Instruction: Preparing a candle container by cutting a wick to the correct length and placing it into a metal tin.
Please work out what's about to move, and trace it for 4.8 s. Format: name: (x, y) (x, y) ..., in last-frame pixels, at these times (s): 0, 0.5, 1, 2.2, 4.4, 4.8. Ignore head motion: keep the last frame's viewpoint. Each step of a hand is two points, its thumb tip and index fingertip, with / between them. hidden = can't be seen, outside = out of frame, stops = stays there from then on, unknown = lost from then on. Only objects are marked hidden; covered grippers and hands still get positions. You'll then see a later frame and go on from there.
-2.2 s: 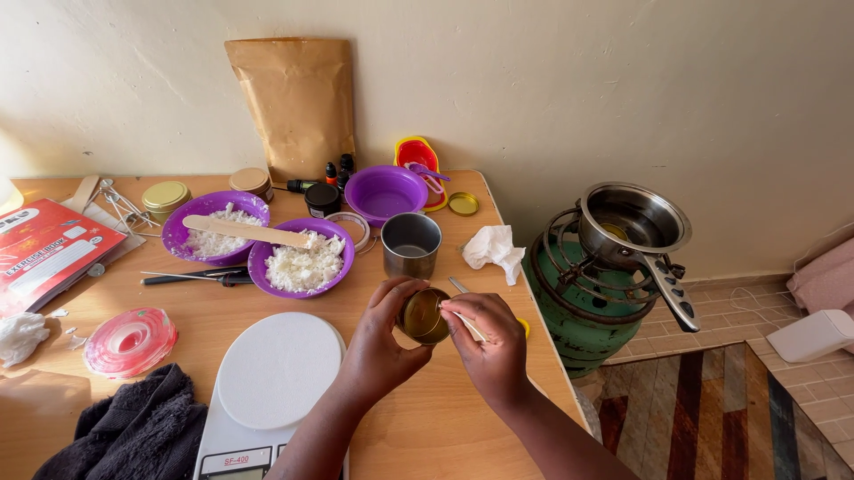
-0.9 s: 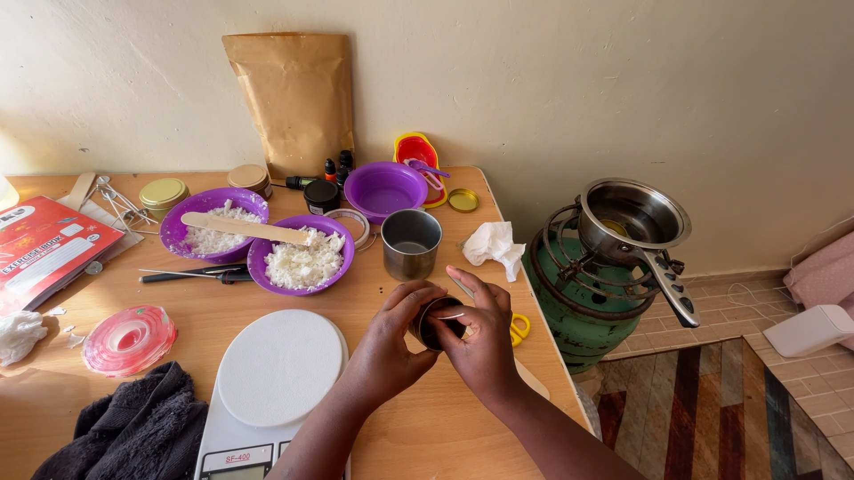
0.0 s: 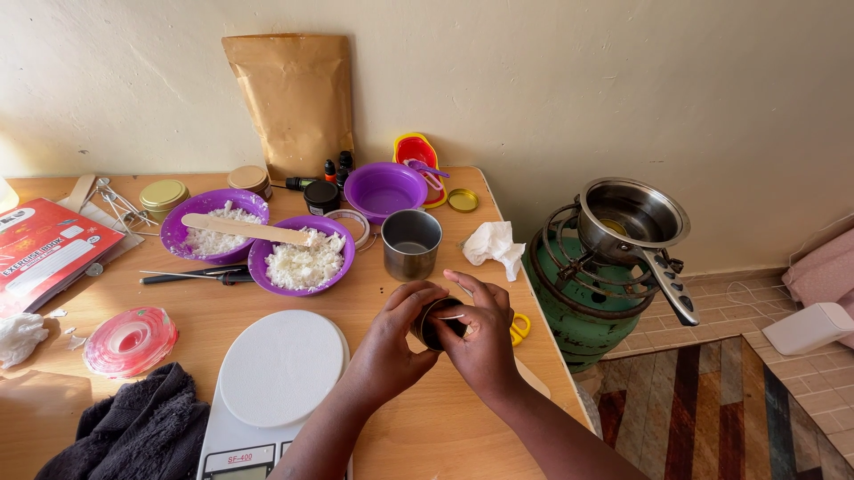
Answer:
left hand: (427, 348)/(446, 294) (427, 349)/(446, 293) (428, 347)/(446, 293) (428, 349)/(446, 298) outside/(640, 461) (422, 290)/(430, 303)

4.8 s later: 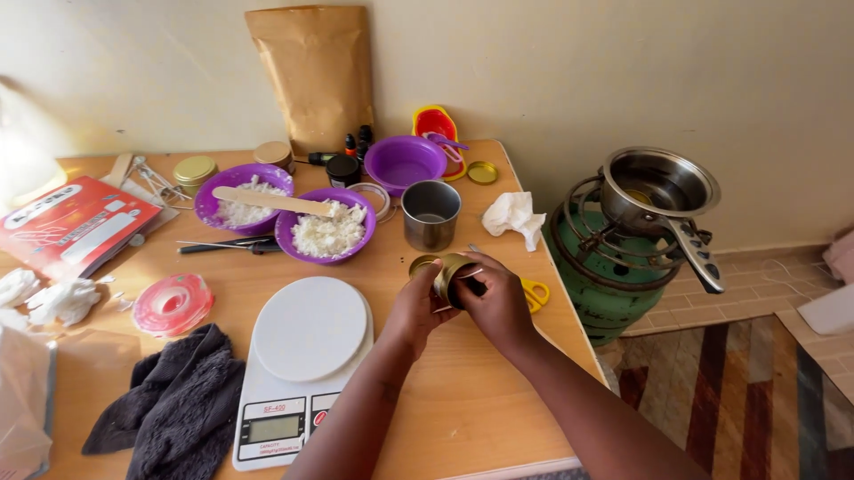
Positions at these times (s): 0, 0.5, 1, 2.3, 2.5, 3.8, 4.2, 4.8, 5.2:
small gold metal tin: (456, 280) (436, 271) (437, 279) (446, 282) (439, 280) (436, 284) (437, 284) stops
white candle wick with metal tab: (468, 275) (444, 257) (447, 268) (449, 269) (447, 270) stops
left hand: (441, 262)/(449, 275) (425, 251)/(427, 267) (428, 256)/(427, 272) (432, 261)/(433, 272) (431, 260)/(431, 269) (425, 263)/(431, 277) (424, 263)/(432, 280) (435, 259)/(438, 280) (436, 262)/(437, 281)
right hand: (455, 280)/(454, 278) (426, 269)/(424, 262) (430, 278)/(429, 274) (437, 280)/(437, 284) (440, 280)/(438, 277) (433, 283)/(434, 282) stops

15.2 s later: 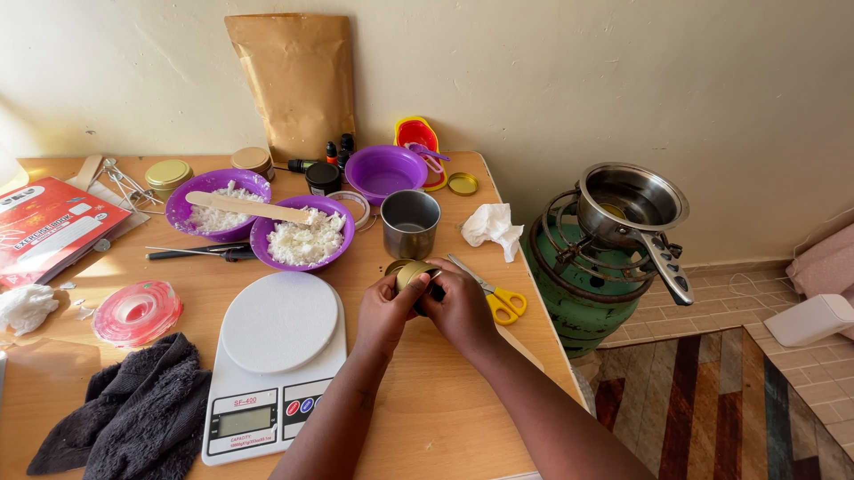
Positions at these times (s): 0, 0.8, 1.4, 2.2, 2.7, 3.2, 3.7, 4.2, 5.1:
small gold metal tin: (415, 284) (414, 285) (414, 284) (398, 272) (400, 271) (406, 267) (410, 273) (409, 271) (403, 268)
white candle wick with metal tab: (434, 275) (433, 277) (423, 276) (409, 275) (396, 262) (405, 257) (415, 269) (421, 277) (413, 273)
left hand: (421, 278)/(416, 288) (421, 278)/(414, 291) (408, 264)/(410, 278) (387, 256)/(397, 263) (376, 253)/(405, 256) (377, 250)/(409, 256) (389, 264)/(400, 270) (389, 265)/(401, 267) (384, 265)/(394, 263)
right hand: (421, 284)/(421, 288) (416, 281)/(419, 290) (409, 285)/(412, 282) (408, 283)/(406, 267) (395, 301)/(424, 235) (401, 299)/(419, 246) (419, 275)/(424, 273) (416, 277)/(417, 275) (418, 276)/(415, 272)

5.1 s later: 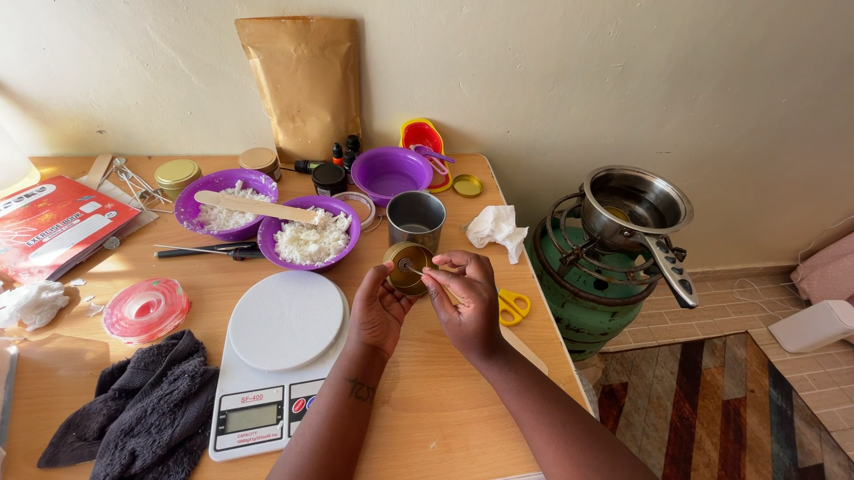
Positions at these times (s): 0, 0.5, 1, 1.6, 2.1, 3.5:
small gold metal tin: (408, 268) (409, 268) (410, 267) (408, 269) (407, 269) (428, 277)
white candle wick with metal tab: (419, 272) (421, 273) (421, 271) (407, 265) (407, 262) (443, 270)
left hand: (390, 265)/(400, 263) (392, 265)/(402, 264) (391, 266)/(401, 264) (383, 259)/(399, 263) (378, 255)/(404, 262) (420, 274)/(426, 277)
right hand: (424, 276)/(421, 271) (426, 276)/(421, 269) (427, 273)/(422, 267) (444, 271)/(433, 251) (452, 264)/(440, 248) (426, 277)/(426, 271)

